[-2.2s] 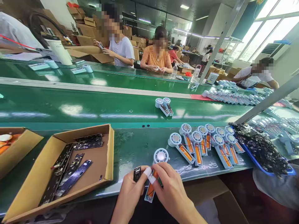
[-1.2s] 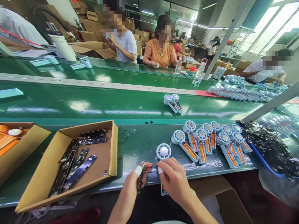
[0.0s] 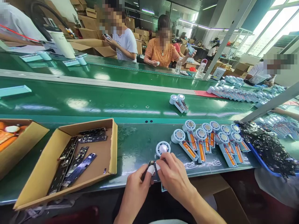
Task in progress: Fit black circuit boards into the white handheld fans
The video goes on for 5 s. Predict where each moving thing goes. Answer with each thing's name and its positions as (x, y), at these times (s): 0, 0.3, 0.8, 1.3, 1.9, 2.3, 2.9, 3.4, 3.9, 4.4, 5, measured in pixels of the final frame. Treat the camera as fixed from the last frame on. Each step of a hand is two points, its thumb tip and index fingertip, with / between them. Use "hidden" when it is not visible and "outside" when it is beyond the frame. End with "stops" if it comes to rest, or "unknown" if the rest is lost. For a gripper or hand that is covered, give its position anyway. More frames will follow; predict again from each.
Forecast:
black circuit board: (149, 170) (151, 168) (153, 167) (152, 168) (151, 169) (147, 172) (148, 172) (150, 171) (152, 171) (144, 176) (154, 171)
left hand: (154, 168)/(154, 177) (150, 172)/(155, 169) (151, 172)/(157, 168) (150, 172)/(156, 173) (148, 173)/(154, 169) (146, 175)/(150, 166) (152, 174)/(155, 175) (152, 174)/(151, 168) (148, 178)/(153, 168) (148, 174)/(156, 169) (145, 177)/(157, 166)
right hand: (162, 164)/(157, 168) (163, 164)/(158, 170) (163, 164)/(156, 166) (163, 165)/(155, 165) (168, 164)/(164, 155) (160, 162)/(154, 161) (164, 171)/(151, 163) (161, 167)/(153, 171) (161, 166)/(155, 172) (159, 164)/(152, 168) (165, 165)/(160, 166)

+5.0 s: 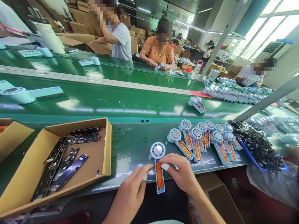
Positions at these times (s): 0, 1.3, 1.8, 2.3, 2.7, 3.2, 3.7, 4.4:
white handheld fan with orange battery: (159, 166) (158, 166) (159, 166) (159, 166) (165, 173) (152, 166) stops
black circuit board: (149, 171) (147, 171) (140, 178) (166, 187) (171, 195) (171, 165) (161, 185) (158, 172)
left hand: (140, 178)/(153, 166) (144, 176)/(151, 166) (144, 174)/(154, 166) (150, 183)/(158, 168) (164, 185)/(166, 173) (150, 164)/(153, 159) stops
right hand: (161, 165)/(156, 165) (159, 167)/(150, 171) (156, 166)/(148, 165) (157, 167)/(155, 166) (158, 188)/(155, 183) (165, 165)/(165, 154) (155, 189)/(158, 190) (156, 172)/(157, 175)

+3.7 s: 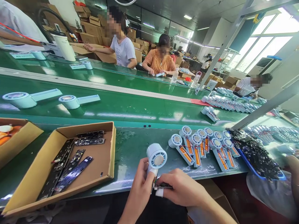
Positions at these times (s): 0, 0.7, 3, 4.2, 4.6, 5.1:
white handheld fan with orange battery: (155, 169) (154, 168) (149, 141) stops
black circuit board: (164, 187) (161, 174) (144, 148) stops
white handheld fan with orange battery: (181, 148) (181, 148) (177, 155) (172, 168) stops
black circuit board: hidden hidden (126, 162) (148, 173) (153, 173) (156, 172)
left hand: (154, 166)/(154, 162) (154, 167)/(154, 162) (133, 158)/(132, 152) (153, 175)/(149, 173) (158, 173)/(158, 174) (165, 168)/(161, 176)
right hand: (157, 192)/(160, 194) (159, 174)/(159, 178) (179, 160)/(175, 152) (171, 168)/(165, 168) (173, 173)/(163, 175) (168, 170)/(161, 169)

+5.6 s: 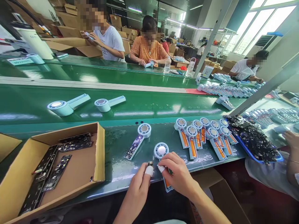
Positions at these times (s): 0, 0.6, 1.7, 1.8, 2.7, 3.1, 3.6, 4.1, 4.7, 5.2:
white handheld fan with orange battery: (164, 166) (164, 165) (161, 166) (161, 166) (161, 166) (159, 166) (159, 166) (159, 166) (158, 169) (158, 171)
black circuit board: (149, 170) (150, 171) (144, 170) (145, 170) (146, 168) (149, 168) (149, 166) (150, 168) (148, 171) (143, 171)
right hand: (164, 164)/(157, 168) (162, 165)/(159, 172) (176, 170)/(168, 162) (177, 174)/(165, 168) (170, 156)/(167, 153) (157, 164)/(149, 164) (158, 165)/(151, 167) (160, 161)/(158, 170) (155, 164)/(151, 168) (160, 174)/(154, 179)

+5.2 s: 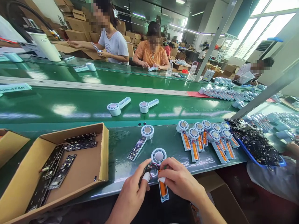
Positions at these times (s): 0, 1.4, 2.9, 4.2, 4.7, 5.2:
white handheld fan with orange battery: (161, 172) (161, 172) (161, 173) (153, 165) (155, 169) (156, 170)
black circuit board: (146, 172) (150, 171) (148, 174) (163, 176) stops
left hand: (147, 174)/(152, 161) (147, 181)/(152, 168) (152, 176)/(159, 165) (155, 162)/(152, 157) (156, 171)/(154, 160) (158, 169)/(156, 162)
right hand: (163, 176)/(157, 181) (160, 169)/(153, 171) (158, 166)/(153, 168) (164, 177)/(166, 180) (161, 167)/(167, 188) (163, 178)/(163, 186)

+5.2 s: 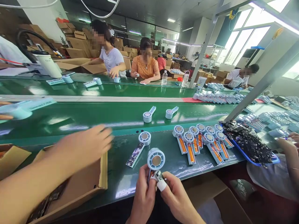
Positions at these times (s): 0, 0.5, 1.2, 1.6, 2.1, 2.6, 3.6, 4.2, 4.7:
white handheld fan with orange battery: (154, 175) (158, 173) (155, 174) (158, 170) (153, 171) (151, 171) (155, 175) (152, 168) (152, 165)
black circuit board: (161, 180) (168, 178) (167, 183) (166, 175) (160, 177) (160, 180) (161, 182) (159, 175) (154, 175)
left hand: (155, 172)/(153, 166) (157, 170)/(156, 164) (155, 171)/(156, 167) (155, 167)/(154, 163) (151, 167)/(151, 163) (149, 168)/(150, 164) (156, 167)/(158, 169) (152, 165)/(150, 161) (152, 163)/(152, 160)
right hand: (159, 179)/(160, 189) (168, 180)/(163, 174) (166, 187)/(165, 174) (171, 184)/(167, 169) (162, 186)/(162, 168) (158, 186)/(155, 166) (171, 192)/(163, 177) (163, 183)/(158, 164) (159, 186)/(153, 162)

